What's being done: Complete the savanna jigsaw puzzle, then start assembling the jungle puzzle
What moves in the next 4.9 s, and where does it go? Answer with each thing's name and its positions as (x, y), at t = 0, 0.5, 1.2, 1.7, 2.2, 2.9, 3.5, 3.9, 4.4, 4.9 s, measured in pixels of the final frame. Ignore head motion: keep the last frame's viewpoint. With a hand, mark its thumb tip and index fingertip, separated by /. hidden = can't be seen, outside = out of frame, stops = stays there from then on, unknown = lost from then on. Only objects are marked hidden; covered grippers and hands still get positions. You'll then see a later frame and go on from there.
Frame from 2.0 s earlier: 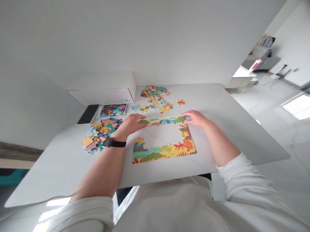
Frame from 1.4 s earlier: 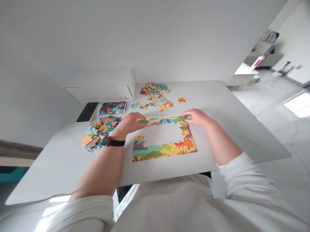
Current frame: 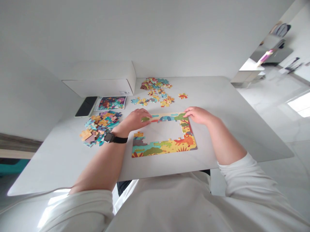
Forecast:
left hand: (151, 121)/(152, 119) (151, 123)/(152, 120) (144, 118)/(146, 113) (155, 141)/(159, 126) (140, 153)/(145, 146) (139, 125)/(139, 121) (133, 99)/(134, 96) (128, 101)/(128, 98) (136, 106)/(134, 99) (133, 99)/(134, 95)
right hand: (190, 116)/(183, 118) (191, 118)/(182, 120) (184, 118)/(180, 115) (184, 132)/(177, 124) (192, 146)/(187, 140) (188, 131)/(184, 126) (178, 114)/(177, 109) (173, 105)/(173, 99) (169, 104)/(169, 97) (171, 103)/(171, 97)

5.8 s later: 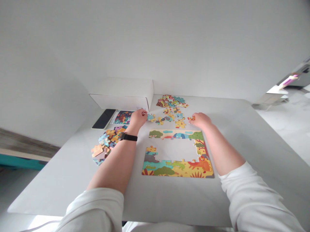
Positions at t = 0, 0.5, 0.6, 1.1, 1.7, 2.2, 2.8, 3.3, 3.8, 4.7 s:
left hand: (146, 115)/(147, 114) (144, 114)/(148, 110) (144, 115)/(148, 110) (144, 116)/(146, 109) (158, 124)/(160, 115) (160, 125)/(161, 115) (155, 117)/(156, 114) (155, 113)/(154, 112) (157, 115)/(157, 115) (151, 117)/(154, 116)
right hand: (189, 121)/(192, 118) (208, 117)/(205, 114) (206, 117)/(205, 113) (199, 121)/(201, 114) (196, 122)/(196, 113) (197, 121)/(196, 113) (198, 120)/(198, 115) (201, 116)/(198, 110) (204, 114)/(200, 109) (177, 113)/(175, 108)

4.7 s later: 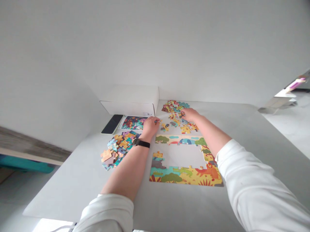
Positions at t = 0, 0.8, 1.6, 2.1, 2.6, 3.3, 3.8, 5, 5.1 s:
yellow and brown edge puzzle piece: (182, 114) (184, 113) (168, 140) (168, 142) (162, 140) (160, 146) stops
left hand: (157, 122)/(160, 121) (159, 118)/(160, 118) (168, 143)/(162, 142) (166, 143)/(161, 142) (159, 140)/(157, 140) (156, 146)/(155, 147) (156, 146)/(155, 146) (158, 148)/(162, 141) (158, 148)/(162, 142)
right hand: (182, 118)/(180, 113) (185, 112)/(184, 110) (188, 137)/(183, 134) (177, 149)/(173, 140) (169, 144)/(163, 140) (165, 152)/(160, 148) (165, 152)/(161, 147) (165, 154)/(162, 150) (165, 154)/(162, 150)

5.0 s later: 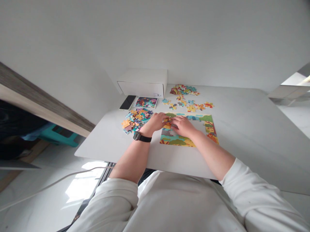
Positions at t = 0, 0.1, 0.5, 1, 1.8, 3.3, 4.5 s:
left hand: (166, 122)/(169, 118) (166, 122)/(169, 118) (166, 123)/(170, 119) (166, 123)/(170, 119) (165, 123)/(168, 118) (168, 111)/(170, 109) (165, 102)/(161, 100)
right hand: (171, 127)/(169, 124) (171, 127)/(169, 124) (172, 127)/(169, 125) (172, 128)/(169, 124) (193, 121)/(190, 116) (207, 122)/(205, 117) (214, 118)/(216, 112)

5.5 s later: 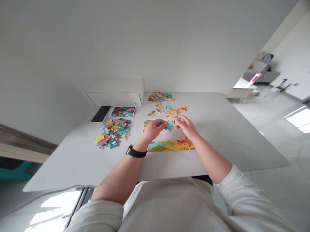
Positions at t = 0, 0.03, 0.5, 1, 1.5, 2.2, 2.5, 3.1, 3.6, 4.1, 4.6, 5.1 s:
blue and yellow elephant puzzle piece: (170, 126) (170, 126) (173, 122) (171, 124) (172, 125) (182, 118) (184, 116) (174, 126) (173, 130) (171, 128) stops
left hand: (168, 124)/(167, 126) (169, 124)/(167, 127) (172, 126)/(168, 126) (169, 122)/(165, 125) (170, 126)/(167, 126) (158, 116)/(158, 121) (161, 120)/(159, 118) (171, 133)/(172, 125) (170, 134)/(170, 130) (170, 132)/(170, 128) (169, 132)/(170, 129) (169, 131)/(173, 128)
right hand: (175, 120)/(173, 118) (174, 121)/(173, 119) (176, 123)/(179, 122) (173, 126)/(175, 125) (174, 125)/(175, 122) (184, 118)/(185, 117) (186, 116)/(188, 116) (176, 125)/(177, 124) (179, 127)/(179, 125) (176, 132)/(173, 129) stops

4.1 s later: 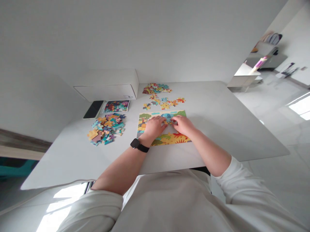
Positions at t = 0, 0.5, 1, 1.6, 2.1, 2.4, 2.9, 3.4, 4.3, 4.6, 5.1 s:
light blue puzzle piece: (165, 99) (165, 99) (165, 99) (165, 99) (165, 99) (165, 99) (165, 99) (165, 99) (165, 97) (168, 96) (165, 114)
left hand: (166, 125)/(166, 121) (165, 125)/(167, 122) (165, 125)/(170, 121) (165, 125)/(169, 123) (164, 126)/(167, 125) (163, 125)/(166, 123) (136, 102)/(133, 113) (133, 102)/(131, 113) (131, 101)/(130, 113) (139, 104)/(138, 113) (162, 114)/(158, 116)
right hand: (173, 125)/(170, 121) (172, 124)/(169, 122) (172, 124)/(168, 122) (172, 124)/(169, 122) (171, 125)/(168, 125) (170, 125)/(168, 126) (178, 115)/(180, 117) (173, 99)/(171, 97) (166, 99)/(164, 97) (169, 98)/(171, 96) (164, 119)/(168, 116)

